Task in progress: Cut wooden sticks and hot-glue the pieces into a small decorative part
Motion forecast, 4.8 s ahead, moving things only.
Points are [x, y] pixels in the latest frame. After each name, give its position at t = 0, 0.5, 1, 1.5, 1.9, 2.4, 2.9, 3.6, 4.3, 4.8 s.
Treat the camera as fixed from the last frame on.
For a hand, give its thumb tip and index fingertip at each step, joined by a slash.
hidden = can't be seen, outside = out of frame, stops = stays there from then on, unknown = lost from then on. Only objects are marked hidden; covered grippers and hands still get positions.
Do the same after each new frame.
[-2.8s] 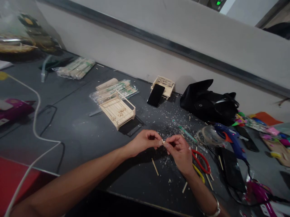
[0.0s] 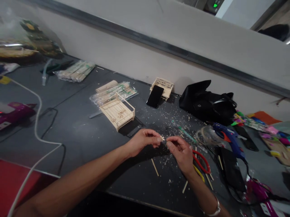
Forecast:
left hand: [164, 140]/[161, 140] [164, 142]/[162, 141] [165, 143]/[162, 142] [164, 140]/[162, 141] [164, 138]/[162, 139] [164, 141]/[160, 140] [155, 124]/[151, 129] [162, 140]/[164, 131] [164, 142]/[165, 140] [165, 141]/[163, 140]

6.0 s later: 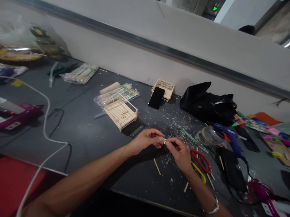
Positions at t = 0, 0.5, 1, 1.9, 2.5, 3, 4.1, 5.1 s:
small wooden flower ornament: [165, 141] [163, 136] [162, 134] [162, 133] [160, 130] [163, 138] [167, 146] [166, 146]
blue hot glue gun: [227, 137] [227, 137] [227, 137] [197, 139] [185, 139] [188, 143] [178, 144] [178, 145]
left hand: [167, 140]/[164, 139] [165, 136]/[160, 138] [164, 134]/[159, 137] [163, 133]/[159, 134] [160, 131]/[157, 132] [164, 138]/[160, 139] [167, 149]/[165, 148] [166, 148]/[164, 148]
right hand: [166, 141]/[165, 144] [186, 135]/[182, 136] [273, 160]/[271, 157] [194, 147]/[190, 145] [184, 144]/[178, 142] [176, 143]/[177, 144] [169, 146]/[167, 147] [167, 146]/[167, 146]

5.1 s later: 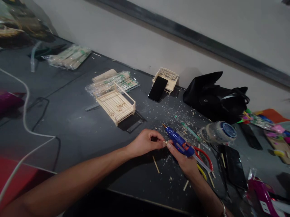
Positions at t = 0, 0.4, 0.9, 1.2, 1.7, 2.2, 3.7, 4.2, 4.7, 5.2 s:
small wooden flower ornament: [166, 143] [167, 140] [163, 130] [162, 128] [163, 130] stops
blue hot glue gun: [179, 143] [183, 141] [192, 145] [190, 151] [187, 152] stops
left hand: [166, 145]/[164, 145] [168, 143]/[164, 141] [166, 133]/[161, 133] [163, 131]/[160, 132] [164, 133]/[161, 132] stops
right hand: [168, 143]/[168, 143] [171, 141]/[170, 139] [181, 144]/[179, 146] [179, 148]/[178, 155] [175, 150]/[180, 160] [175, 150]/[179, 161] [177, 148]/[182, 160] [176, 149]/[179, 161] [176, 148]/[182, 160] [176, 148]/[181, 159]

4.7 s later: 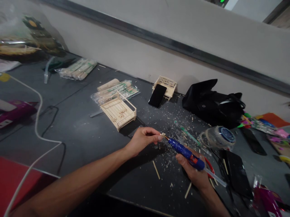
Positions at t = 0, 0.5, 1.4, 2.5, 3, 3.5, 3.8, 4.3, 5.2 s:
left hand: [163, 138]/[161, 138] [163, 139]/[161, 138] [162, 137]/[161, 137] [161, 134]/[161, 137] [162, 136]/[160, 137] [161, 135]/[160, 135] [160, 135]/[161, 135] stops
right hand: [176, 152]/[182, 165] [176, 152]/[181, 164] [175, 152]/[180, 164] [179, 153]/[183, 165] [178, 152]/[181, 162] [178, 151]/[180, 161] [177, 151]/[180, 163] [174, 153]/[178, 163] [173, 153]/[176, 163]

